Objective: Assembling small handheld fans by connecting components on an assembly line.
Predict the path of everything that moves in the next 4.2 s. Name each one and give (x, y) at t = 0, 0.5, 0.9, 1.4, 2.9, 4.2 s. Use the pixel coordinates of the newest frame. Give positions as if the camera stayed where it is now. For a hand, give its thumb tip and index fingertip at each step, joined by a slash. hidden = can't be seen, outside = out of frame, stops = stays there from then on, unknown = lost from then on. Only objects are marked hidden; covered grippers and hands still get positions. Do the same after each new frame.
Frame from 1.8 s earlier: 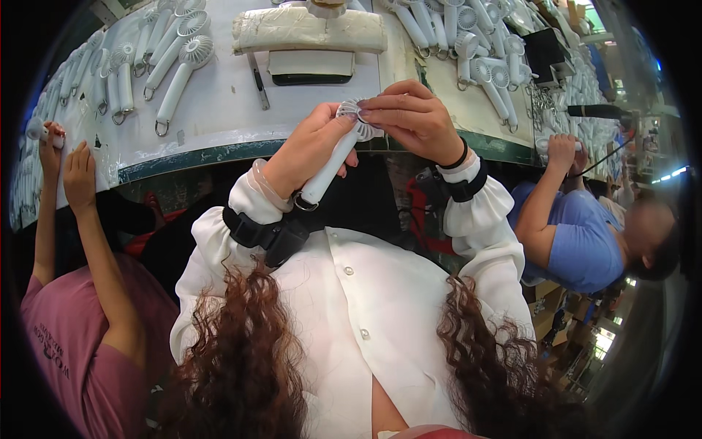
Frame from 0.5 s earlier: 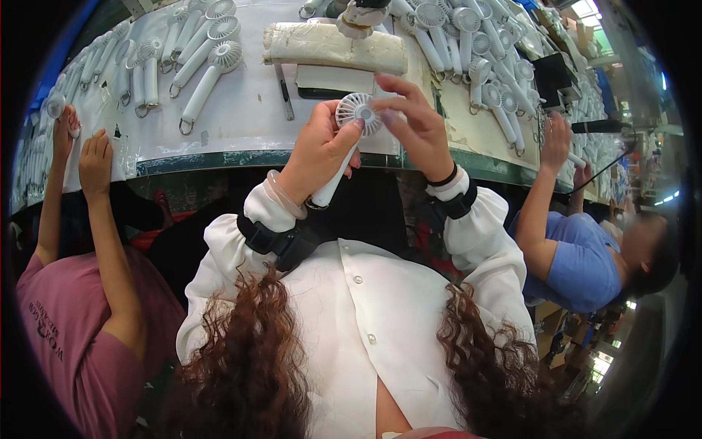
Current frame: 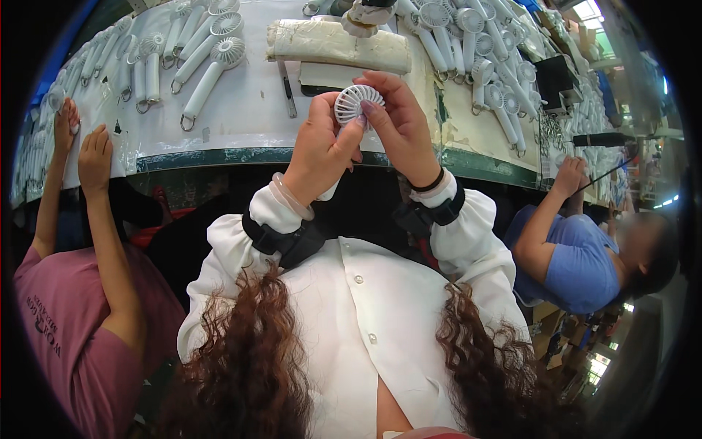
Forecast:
white handheld fan: (346, 138) (333, 140) (335, 138) (336, 137) (346, 66) (336, 92)
left hand: (357, 118)/(350, 104) (347, 119)/(338, 108) (348, 118)/(339, 108) (349, 116)/(342, 107) (350, 85)/(332, 71) (330, 117)/(312, 100)
right hand: (367, 107)/(366, 77) (358, 102)/(354, 79) stops

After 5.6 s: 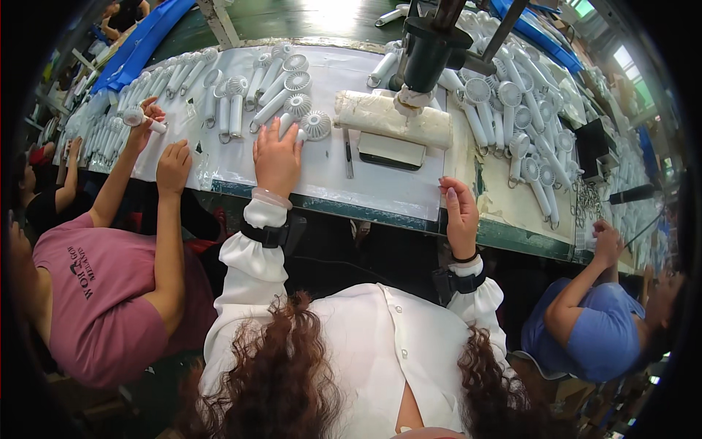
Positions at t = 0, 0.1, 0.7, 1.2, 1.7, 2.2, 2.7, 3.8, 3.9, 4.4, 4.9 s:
white handheld fan: hidden hidden hidden hidden hidden hidden hidden (452, 167) (438, 171) (424, 173) (422, 182)
slim metal tool: (348, 154) (348, 154) (348, 154) (364, 150) (360, 155) stops
left hand: (301, 142)/(297, 126) (300, 138)/(297, 122) (335, 159)/(332, 139) (356, 170)/(358, 153) (333, 174)/(335, 155) (337, 196)/(346, 188) (346, 191)/(351, 187) (425, 172)/(437, 161) (419, 166)/(439, 155) (383, 174)/(378, 127) (391, 197)/(391, 157)
right hand: (452, 191)/(446, 181) (453, 192)/(447, 183) (451, 191)/(446, 182) (444, 195)/(442, 185) (375, 198)/(375, 181) (382, 223)/(379, 213) (486, 125)/(490, 116) (466, 210)/(468, 191) (453, 214)/(461, 194) (450, 203)/(460, 183) (450, 199)/(459, 176)

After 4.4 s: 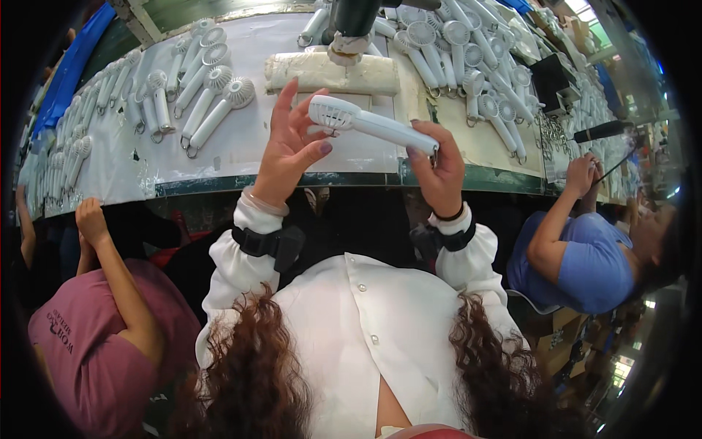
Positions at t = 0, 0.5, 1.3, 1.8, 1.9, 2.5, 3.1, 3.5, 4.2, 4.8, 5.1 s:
white handheld fan: (371, 124) (370, 134) (336, 140) (337, 150) (338, 151) (332, 160) (332, 167) (330, 171) stops
left hand: (324, 134)/(309, 84) (339, 157)/(329, 113) (332, 135)/(340, 117) (341, 143)/(345, 125) (341, 142)/(344, 124) (347, 135)/(350, 137) (343, 139)/(349, 142) (336, 138)/(350, 140) (331, 133)/(352, 146) (335, 134)/(349, 148) (331, 133)/(344, 144)
right hand: (406, 151)/(413, 128) (406, 146)/(411, 120) (383, 152)/(393, 117) (369, 122)/(359, 103) (375, 120)/(363, 104) (369, 139)/(359, 118) (365, 140)/(355, 118) (362, 144)/(351, 124) (359, 148)/(351, 129) (357, 144)/(348, 133) (356, 142)/(345, 133)

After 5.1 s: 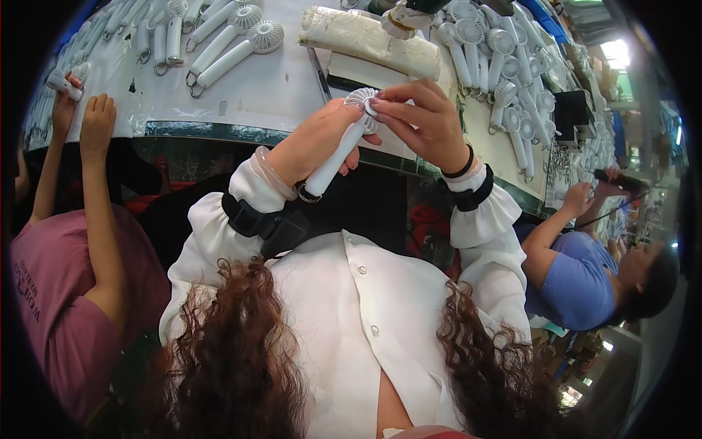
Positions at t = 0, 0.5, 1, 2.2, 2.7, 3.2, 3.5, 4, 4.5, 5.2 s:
white handheld fan: (344, 142) (338, 142) (338, 142) (337, 139) (359, 132) (373, 93) (377, 66) (382, 61) (361, 90) (361, 125)
left hand: (360, 102)/(368, 117) (360, 111)/(364, 117) (352, 112)/(359, 118) (355, 115)/(353, 114) (368, 129)/(355, 93) (371, 121)/(364, 95) (377, 92)/(367, 68) (377, 81)/(368, 57) (351, 115)/(343, 89) (359, 132)/(349, 100)
right hand: (383, 118)/(376, 106) (378, 134)/(373, 107) (383, 127)/(368, 104) (379, 132)/(373, 108) (382, 102)/(387, 70) (395, 62)/(412, 51) (504, 36)/(509, 33) unknown

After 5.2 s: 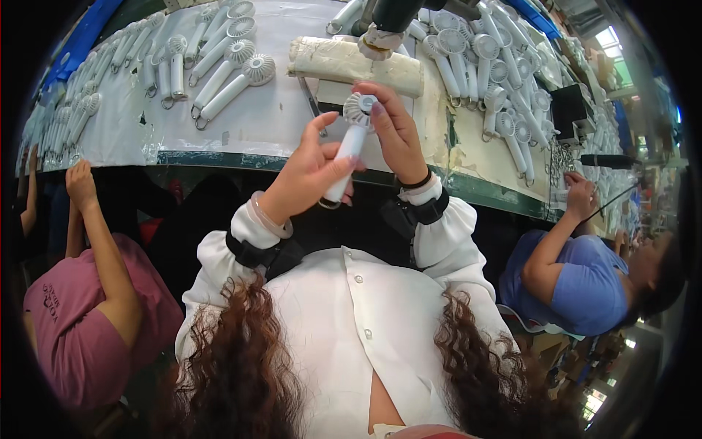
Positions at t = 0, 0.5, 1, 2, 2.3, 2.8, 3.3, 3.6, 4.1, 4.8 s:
white handheld fan: (350, 147) (333, 157) (331, 158) (328, 155) (326, 161) (322, 157) (329, 163) (327, 162) (331, 161) (336, 157)
left hand: (347, 154)/(338, 124) (335, 130)/(342, 122) (333, 132)/(340, 124) (331, 136)/(335, 122) (332, 138)/(335, 128) (336, 131)/(335, 130) (341, 145)/(338, 139) (339, 142)/(338, 138) (345, 150)/(341, 138) (357, 140)/(347, 134)
right hand: (371, 111)/(360, 89) (368, 122)/(352, 107) (367, 128)/(352, 114) (364, 143)/(346, 115) (369, 144)/(345, 120) (363, 146)/(340, 118) (364, 154)/(352, 133) (357, 144)/(349, 133) (356, 133)/(351, 111) (366, 130)/(359, 113)

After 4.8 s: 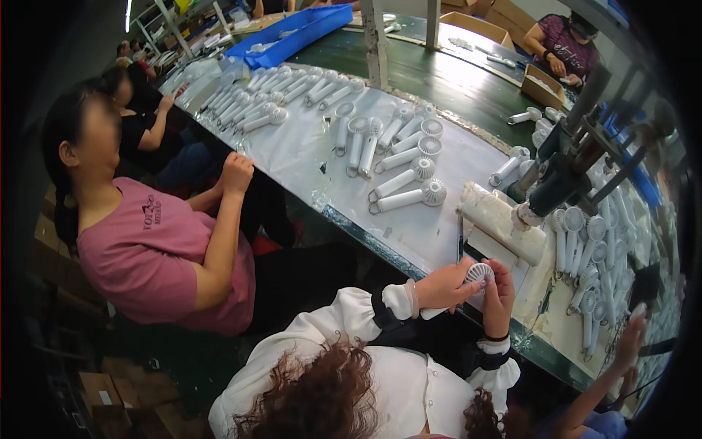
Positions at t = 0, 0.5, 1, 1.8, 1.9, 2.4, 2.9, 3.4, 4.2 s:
left hand: (480, 283)/(474, 275) (478, 286)/(472, 278) (469, 267)/(469, 276) (466, 270)/(466, 276) stops
right hand: (489, 277)/(490, 262) (493, 280)/(488, 267) (486, 268)/(477, 259) (483, 273)/(475, 260) (481, 275)/(478, 261) (478, 288)/(479, 276) (478, 288)/(480, 278) (482, 293)/(478, 278) (480, 302)/(477, 283)

